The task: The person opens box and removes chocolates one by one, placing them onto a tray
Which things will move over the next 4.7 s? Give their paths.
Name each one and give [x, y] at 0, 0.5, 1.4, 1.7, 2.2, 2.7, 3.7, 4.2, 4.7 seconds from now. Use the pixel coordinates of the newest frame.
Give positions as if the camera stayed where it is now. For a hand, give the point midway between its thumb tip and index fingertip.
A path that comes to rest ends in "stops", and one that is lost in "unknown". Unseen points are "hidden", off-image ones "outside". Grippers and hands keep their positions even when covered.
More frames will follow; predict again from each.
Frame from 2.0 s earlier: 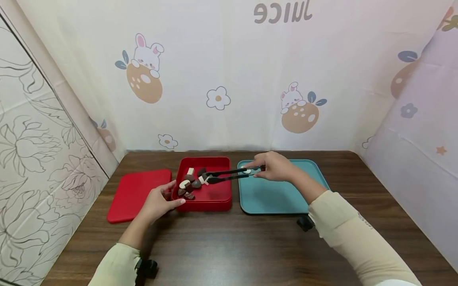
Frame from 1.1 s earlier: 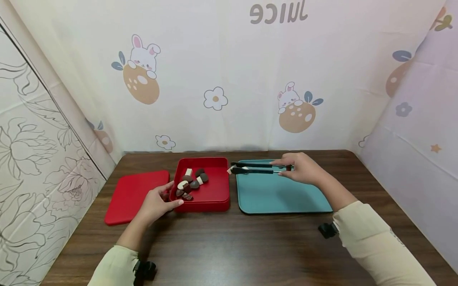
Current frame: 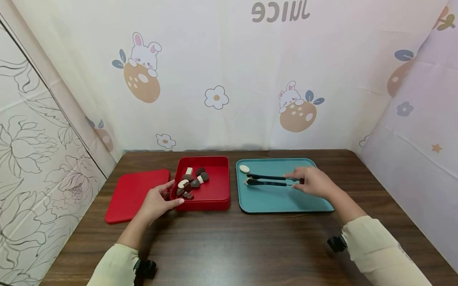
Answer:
black tongs: [275, 180] [276, 185] [273, 183] [272, 178] [262, 179] [247, 181] [215, 187] [207, 189] [204, 188]
right hand: [295, 183] [298, 189] [294, 187] [293, 183] [282, 182] [267, 182] [236, 184] [227, 186] [226, 186]

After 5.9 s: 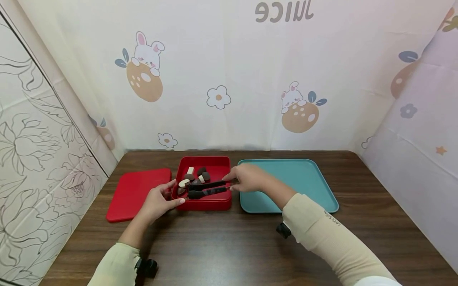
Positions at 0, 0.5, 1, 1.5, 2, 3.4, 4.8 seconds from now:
black tongs: [210, 188] [207, 191] [205, 190] [210, 186] [217, 186] [225, 180] [227, 187]
brown rectangular chocolate: hidden hidden hidden hidden [199, 191] [210, 194] [210, 192]
right hand: [233, 186] [228, 189] [228, 188] [234, 185] [238, 184] [245, 181] [247, 185]

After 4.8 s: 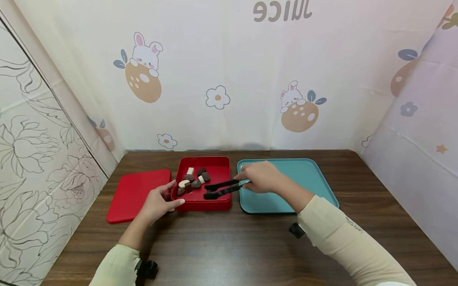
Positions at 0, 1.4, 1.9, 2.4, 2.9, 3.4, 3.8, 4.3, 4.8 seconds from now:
black tongs: [227, 188] [257, 180] [272, 190] [281, 199] [280, 197] [274, 191] [260, 185] [241, 176] [233, 174]
brown rectangular chocolate: [210, 192] hidden hidden [252, 202] stops
right hand: [246, 185] [278, 183] [295, 193] [303, 204] [302, 201] [295, 195] [281, 189] [262, 177] [253, 172]

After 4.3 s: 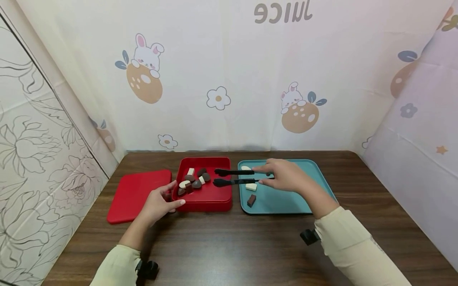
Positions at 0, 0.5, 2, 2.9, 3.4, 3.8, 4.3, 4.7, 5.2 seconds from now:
black tongs: [242, 176] [233, 174] [224, 169] [233, 167] [243, 165] [254, 165] [269, 166] [279, 170] [284, 173]
dark rounded chocolate: [206, 177] [206, 177] [207, 176] [211, 171] [219, 168] [228, 164] [246, 160] [258, 163] [264, 167]
right hand: [263, 178] [254, 173] [243, 167] [253, 167] [264, 167] [275, 168] [290, 171] [299, 176] [304, 180]

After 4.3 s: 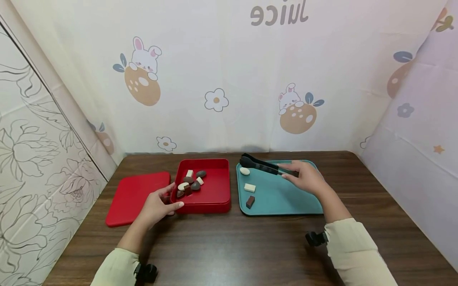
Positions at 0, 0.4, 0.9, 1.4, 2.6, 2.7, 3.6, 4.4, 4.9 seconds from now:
black tongs: [268, 167] [277, 171] [283, 174] [282, 175] [258, 168] [252, 169] [219, 180] [215, 180] [214, 181]
dark rounded chocolate: [244, 161] [256, 164] [262, 168] [262, 170] hidden hidden hidden hidden hidden
right hand: [288, 172] [297, 176] [302, 180] [303, 181] [277, 172] [272, 172] [240, 178] [234, 178] [234, 178]

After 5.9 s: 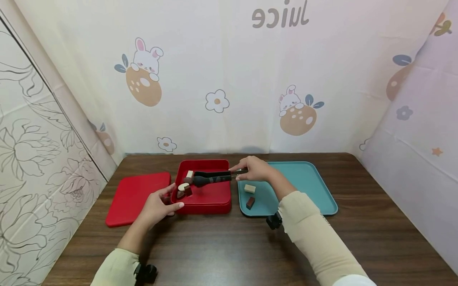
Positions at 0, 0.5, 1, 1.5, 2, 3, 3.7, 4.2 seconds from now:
black tongs: [218, 177] [222, 176] [229, 174] [242, 174] [258, 173] [284, 183] [292, 189] [294, 191]
dark oval chocolate: [197, 181] [199, 179] [203, 175] [214, 173] [229, 170] [255, 178] [266, 185] [268, 187]
right hand: [239, 177] [244, 177] [252, 176] [264, 178] [282, 178] [308, 189] [315, 195] [317, 197]

